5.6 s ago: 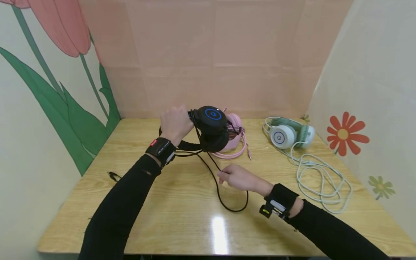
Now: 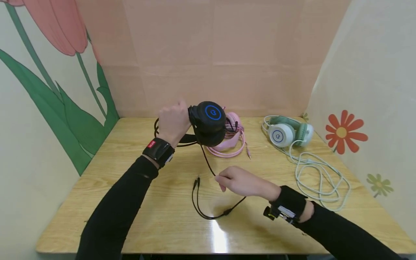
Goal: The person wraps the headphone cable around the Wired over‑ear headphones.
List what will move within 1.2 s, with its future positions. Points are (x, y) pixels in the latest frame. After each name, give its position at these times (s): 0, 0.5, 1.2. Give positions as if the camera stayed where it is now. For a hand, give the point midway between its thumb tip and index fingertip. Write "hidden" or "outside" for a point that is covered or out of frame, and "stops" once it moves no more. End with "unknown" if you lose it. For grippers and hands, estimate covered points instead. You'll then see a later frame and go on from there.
black over-ear headphones: (203, 126) (213, 134) hidden
left hand: (197, 111) (207, 118) unknown
right hand: (231, 183) (226, 160) unknown

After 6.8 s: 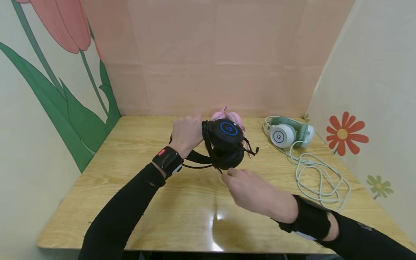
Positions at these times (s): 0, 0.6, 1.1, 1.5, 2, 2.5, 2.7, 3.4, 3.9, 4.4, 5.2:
black over-ear headphones: (219, 144) (218, 153) (218, 157) (219, 157) (214, 158) (208, 145) (207, 139) (209, 128) (194, 136) (182, 148) (178, 150)
left hand: (213, 126) (220, 131) (225, 133) (225, 137) (227, 126) (202, 110) (192, 109) (201, 122) (189, 129) (183, 143) (176, 149)
right hand: (241, 186) (228, 164) (227, 152) (228, 145) (227, 144) (234, 137) (236, 134) (239, 118) (218, 133) (205, 147) (207, 147)

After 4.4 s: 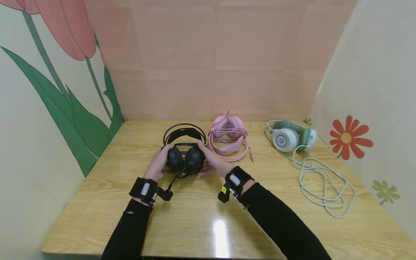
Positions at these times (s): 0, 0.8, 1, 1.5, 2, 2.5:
black over-ear headphones: (185, 152) (181, 155) (182, 155) (180, 150) (179, 144) (178, 139)
left hand: (185, 147) (179, 153) (181, 154) (181, 150) (180, 143) (178, 137)
right hand: (207, 151) (210, 151) (204, 157) (201, 153) (198, 146) (200, 138)

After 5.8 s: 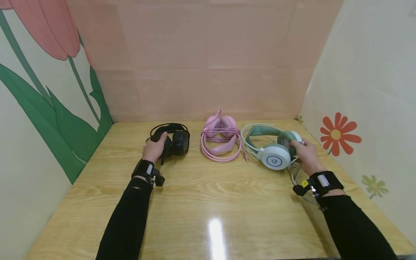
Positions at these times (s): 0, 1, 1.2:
white and green over-ear headphones: (274, 147) (264, 141) (255, 141)
left hand: (171, 140) (168, 133) (178, 129)
right hand: (301, 141) (293, 133) (287, 132)

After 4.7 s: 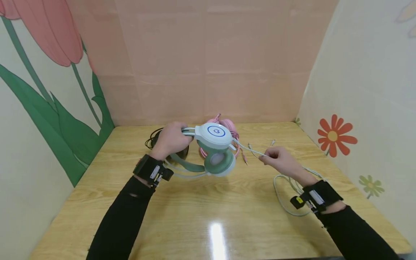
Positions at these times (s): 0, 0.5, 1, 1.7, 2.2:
white and green over-ear headphones: (207, 149) (189, 142) (198, 141) (207, 144) (214, 148)
left hand: (198, 137) (182, 132) (186, 131) (195, 133) (203, 136)
right hand: (273, 161) (298, 163) (273, 158) (246, 167) (228, 179)

